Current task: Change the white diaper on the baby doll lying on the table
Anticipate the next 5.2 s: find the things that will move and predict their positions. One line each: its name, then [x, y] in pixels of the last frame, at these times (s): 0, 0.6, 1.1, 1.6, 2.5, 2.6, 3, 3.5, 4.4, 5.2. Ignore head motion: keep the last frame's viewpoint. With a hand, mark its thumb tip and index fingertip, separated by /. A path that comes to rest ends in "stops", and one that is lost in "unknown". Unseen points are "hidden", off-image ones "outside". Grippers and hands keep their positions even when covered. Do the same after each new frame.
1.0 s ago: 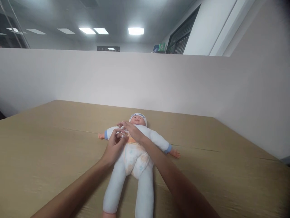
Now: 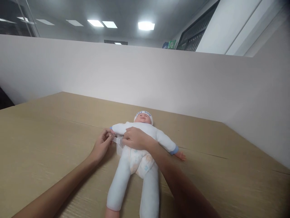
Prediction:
left hand: [115, 134]/[114, 134] [119, 133]/[117, 132] [118, 134]/[116, 134] [124, 132]/[122, 132] [141, 138]/[138, 135] [139, 136]/[139, 135] [140, 140]/[139, 138] [141, 138]/[139, 137] [128, 175]/[134, 164] [136, 174]/[132, 169]
right hand: [123, 140]/[131, 146] [123, 139]/[124, 143] [117, 145]/[129, 154] [137, 140]/[132, 129] [135, 148]/[132, 126] [135, 148]/[132, 126] [135, 149]/[132, 128] [144, 138]/[140, 128] [154, 188]/[149, 175] [153, 186]/[151, 174]

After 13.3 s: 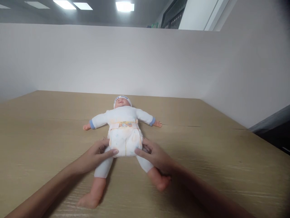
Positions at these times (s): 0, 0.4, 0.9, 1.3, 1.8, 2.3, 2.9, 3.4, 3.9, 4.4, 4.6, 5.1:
right hand: [134, 149]/[129, 142] [133, 145]/[130, 143] [131, 154]/[132, 152] [130, 149]/[133, 151] [130, 154]/[134, 151] [135, 158]/[137, 155] [135, 156]/[138, 155] [131, 157]/[134, 158] [132, 153]/[135, 152] [129, 159]/[129, 155] [130, 157]/[129, 153] [130, 157]/[128, 150]

